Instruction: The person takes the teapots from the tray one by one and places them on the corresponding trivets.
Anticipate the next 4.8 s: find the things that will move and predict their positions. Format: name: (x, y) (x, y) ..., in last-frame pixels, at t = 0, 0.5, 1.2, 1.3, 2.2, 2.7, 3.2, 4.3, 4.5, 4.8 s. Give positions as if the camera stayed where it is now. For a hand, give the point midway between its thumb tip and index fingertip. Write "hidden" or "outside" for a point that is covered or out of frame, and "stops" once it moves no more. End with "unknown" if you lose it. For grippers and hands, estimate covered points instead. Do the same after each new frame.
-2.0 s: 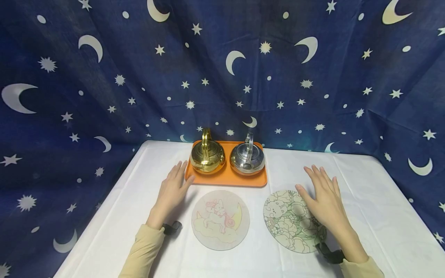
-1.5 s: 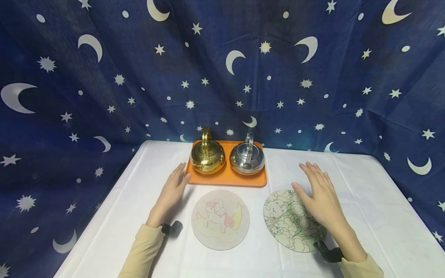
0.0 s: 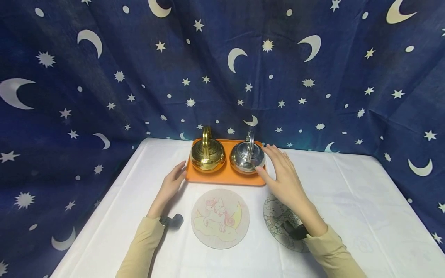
right hand: (262, 158) (249, 152) (229, 147) (226, 146) (212, 139) (208, 141) stops

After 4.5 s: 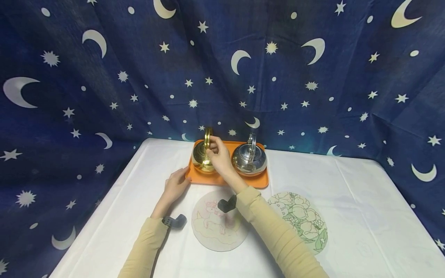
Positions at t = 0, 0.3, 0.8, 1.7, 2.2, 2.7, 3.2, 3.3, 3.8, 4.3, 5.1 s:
gold teapot: (207, 156) (206, 156) (207, 156) (209, 159) (209, 159) (209, 162) (212, 167) (212, 168) (215, 175) (218, 183) (221, 198)
right hand: (208, 144) (208, 144) (210, 144) (213, 148) (213, 148) (214, 150) (218, 158) (219, 160) (224, 168) (228, 178) (232, 193)

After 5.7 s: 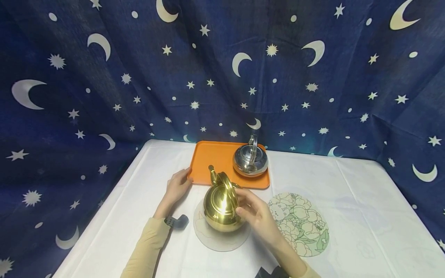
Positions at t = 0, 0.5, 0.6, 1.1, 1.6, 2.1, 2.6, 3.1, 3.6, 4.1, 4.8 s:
right hand: (234, 200) (235, 203) (235, 204) (232, 208) (233, 206) (234, 204) (237, 201) (240, 198) (249, 188) (256, 179) (265, 162)

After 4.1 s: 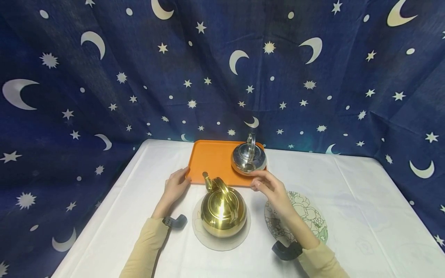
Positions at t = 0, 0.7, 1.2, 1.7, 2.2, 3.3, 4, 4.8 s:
right hand: (254, 178) (263, 160) (262, 151) (259, 147) (256, 148) stops

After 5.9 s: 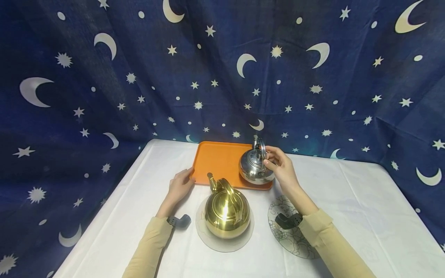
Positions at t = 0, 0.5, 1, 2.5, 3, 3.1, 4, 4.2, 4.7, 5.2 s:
silver teapot: (257, 165) (261, 169) (263, 174) (283, 195) (293, 202) (295, 204) (304, 218) stops
right hand: (266, 155) (271, 159) (276, 164) (301, 188) (313, 197) (314, 198) (325, 213) (326, 213) (326, 216) (325, 220)

